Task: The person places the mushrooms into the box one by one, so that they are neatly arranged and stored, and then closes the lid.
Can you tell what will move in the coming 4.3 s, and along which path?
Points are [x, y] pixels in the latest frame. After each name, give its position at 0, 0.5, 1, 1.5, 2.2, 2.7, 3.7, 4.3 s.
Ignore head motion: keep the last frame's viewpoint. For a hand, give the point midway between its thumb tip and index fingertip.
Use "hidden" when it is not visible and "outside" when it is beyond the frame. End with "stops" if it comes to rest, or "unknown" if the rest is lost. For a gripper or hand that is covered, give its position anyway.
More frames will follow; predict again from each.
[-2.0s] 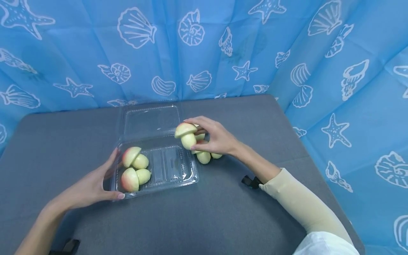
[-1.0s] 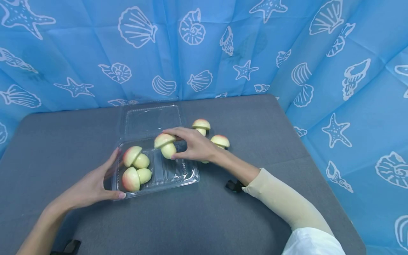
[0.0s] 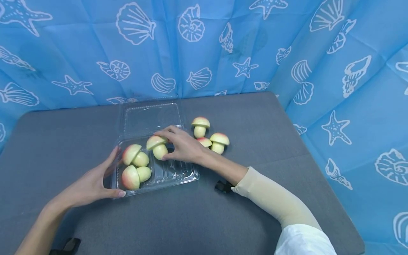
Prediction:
right hand: [161, 147] [160, 150] [160, 151] [162, 146] [183, 133] [201, 131] [221, 141] [219, 142]

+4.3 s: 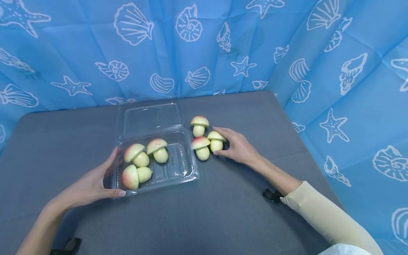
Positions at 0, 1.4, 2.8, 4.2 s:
yellow toy mushroom with red-tipped cap: [216, 141] [214, 130] [181, 137] [175, 145]
right hand: [217, 141] [216, 130] [185, 138] [177, 146]

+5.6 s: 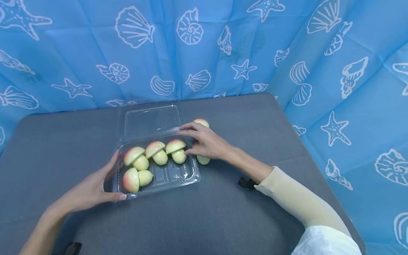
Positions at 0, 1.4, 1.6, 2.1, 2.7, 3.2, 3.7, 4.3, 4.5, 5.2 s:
yellow toy mushroom with red-tipped cap: [203, 154] [202, 152] [202, 151] [202, 150] [206, 145] [202, 142] [194, 145] [180, 154] [177, 157] [165, 168]
right hand: [185, 144] [207, 150] [206, 151] [205, 151] [209, 146] [206, 144] [197, 146] [184, 156] [180, 159] [169, 169]

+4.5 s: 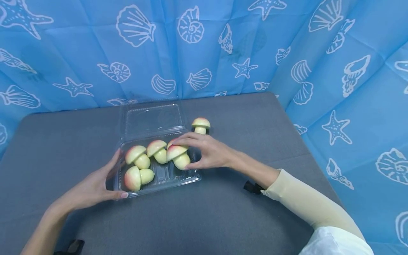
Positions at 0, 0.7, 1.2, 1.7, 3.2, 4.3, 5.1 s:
yellow toy mushroom with red-tipped cap: [178, 156] [166, 166] [163, 170] [164, 171] [169, 172] stops
right hand: [181, 158] [170, 168] [167, 172] [168, 172] [189, 147] [205, 127] [201, 127]

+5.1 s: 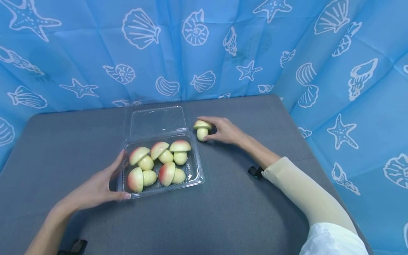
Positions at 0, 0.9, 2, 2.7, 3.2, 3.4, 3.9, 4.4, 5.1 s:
yellow toy mushroom with red-tipped cap: [203, 130] [208, 127] [201, 142] [193, 152] [190, 159] [188, 162] [187, 165] [187, 168] [187, 164]
right hand: [204, 129] [210, 127] [203, 143] [196, 154] [192, 161] [191, 164] [190, 166] [190, 165] [194, 144]

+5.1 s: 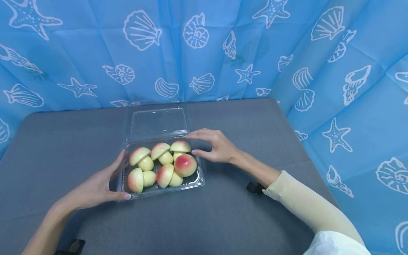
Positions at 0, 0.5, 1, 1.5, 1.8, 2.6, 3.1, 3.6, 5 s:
clear plastic hinged box lid: [159, 122] [159, 122] [159, 122] [159, 122] [158, 121] [155, 104] [153, 105] [154, 113] [155, 144]
right hand: [193, 145] [196, 130] [197, 123] [193, 121] [193, 120] [197, 114] [198, 114] [201, 119] [203, 135]

